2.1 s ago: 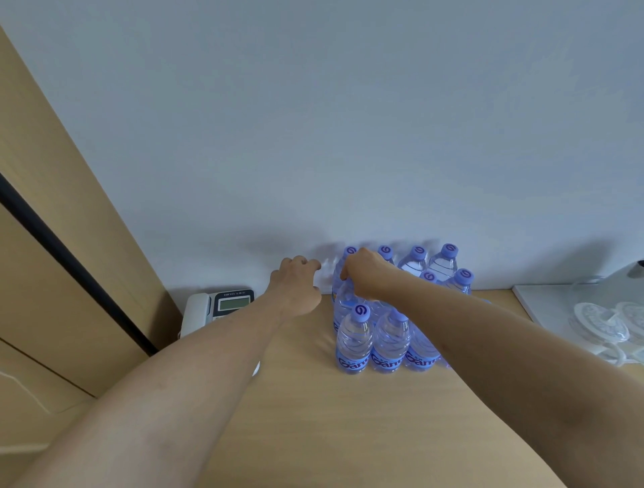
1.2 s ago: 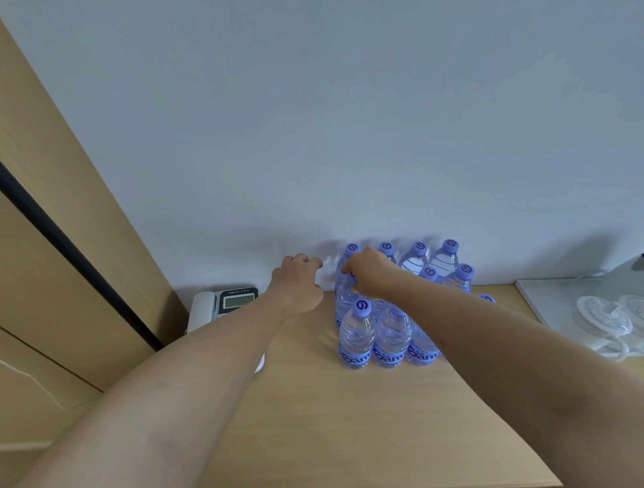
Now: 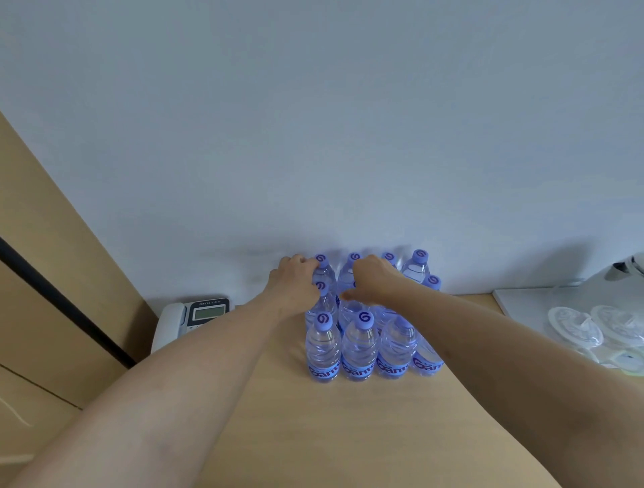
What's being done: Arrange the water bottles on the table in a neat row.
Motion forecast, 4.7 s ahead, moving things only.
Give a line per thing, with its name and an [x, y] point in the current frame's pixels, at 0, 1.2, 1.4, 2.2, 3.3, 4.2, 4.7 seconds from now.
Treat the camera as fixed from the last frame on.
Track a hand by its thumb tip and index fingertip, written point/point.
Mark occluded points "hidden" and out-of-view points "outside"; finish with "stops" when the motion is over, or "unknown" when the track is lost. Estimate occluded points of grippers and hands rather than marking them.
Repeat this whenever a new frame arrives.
left hand: [307, 285]/[314, 266] [308, 287]/[316, 264] [309, 287]/[317, 263] [312, 283]/[319, 260] [342, 273]/[350, 254] [351, 276]/[355, 258] [350, 274]/[353, 255]
right hand: [345, 294]/[365, 289] [345, 295]/[364, 288] [362, 290]/[365, 287] [369, 283]/[354, 278] [388, 290]/[400, 281] [395, 289]/[404, 284] [384, 291]/[403, 282]

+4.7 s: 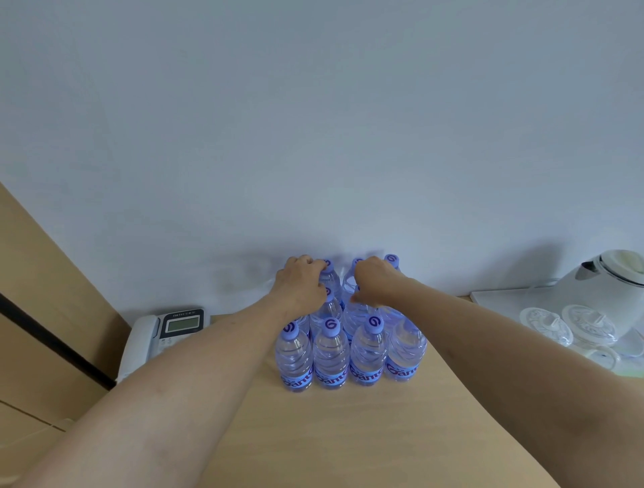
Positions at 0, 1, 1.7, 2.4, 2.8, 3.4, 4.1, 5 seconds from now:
water bottle with purple cap: [392, 318] [392, 318] [408, 308] [406, 309] [404, 310] [399, 310] [394, 309] [394, 309]
water bottle with purple cap: [391, 266] [391, 266] [391, 266] [391, 266] [391, 266] [391, 266] [389, 281] [390, 279]
left hand: [318, 281]/[322, 262] [319, 279]/[326, 262] [353, 272]/[356, 258] [363, 279]/[358, 264] [362, 280]/[358, 266] [362, 278]/[357, 264] [362, 272]/[362, 262] [359, 265]/[356, 255]
right hand: [353, 297]/[370, 287] [347, 290]/[364, 284] [391, 295]/[406, 288] [399, 292]/[391, 287] [401, 292]/[405, 295] [398, 297]/[407, 291] [389, 293]/[390, 279] [394, 291]/[404, 279]

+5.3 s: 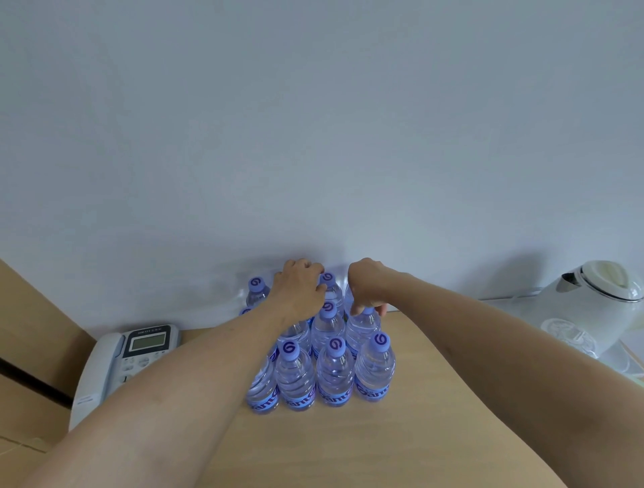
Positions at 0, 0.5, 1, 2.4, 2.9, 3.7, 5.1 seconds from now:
water bottle with purple cap: [353, 298] [356, 296] [356, 294] [354, 294] [352, 294] [339, 281] [339, 281]
water bottle with purple cap: [331, 291] [331, 291] [331, 291] [331, 291] [331, 291] [319, 298] [286, 299]
left hand: [322, 281]/[321, 269] [318, 277]/[317, 264] [316, 280]/[314, 267] [313, 276]/[313, 262] [311, 275]/[310, 261] [295, 278]/[297, 266] [269, 278]/[273, 266]
right hand: [358, 315]/[368, 301] [353, 276]/[363, 270] [349, 282]/[363, 273] [369, 275]/[362, 269] [366, 276]/[363, 275] [319, 275]/[331, 278] [278, 270]/[296, 272]

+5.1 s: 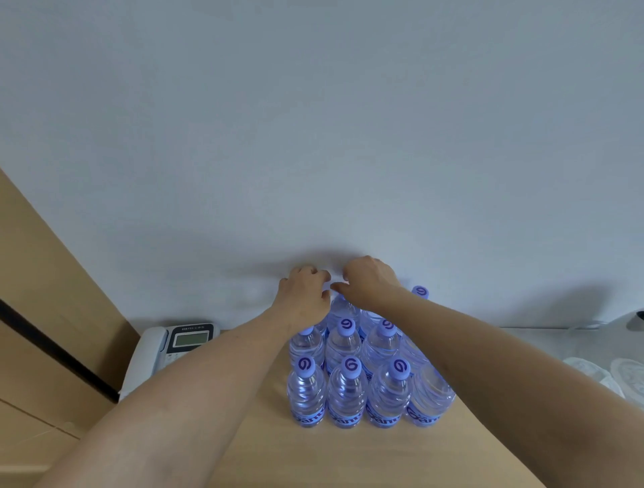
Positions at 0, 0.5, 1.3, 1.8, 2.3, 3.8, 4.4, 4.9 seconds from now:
water bottle with purple cap: [343, 308] [337, 313] [339, 311] [337, 311] [337, 311] [325, 321] stops
water bottle with purple cap: [310, 303] [310, 303] [310, 303] [310, 303] [310, 303] [291, 314] stops
left hand: [326, 288]/[327, 276] [303, 292]/[306, 281] [298, 291]/[301, 276] [299, 292]/[303, 276] [296, 292]/[298, 276] [267, 297]/[273, 280] stops
right hand: [335, 280]/[353, 285] [345, 296]/[349, 292] [347, 291]/[334, 289] [343, 296]/[347, 294] [345, 299]/[347, 296] [312, 291]/[304, 290] [297, 298]/[308, 295] [308, 299]/[310, 295]

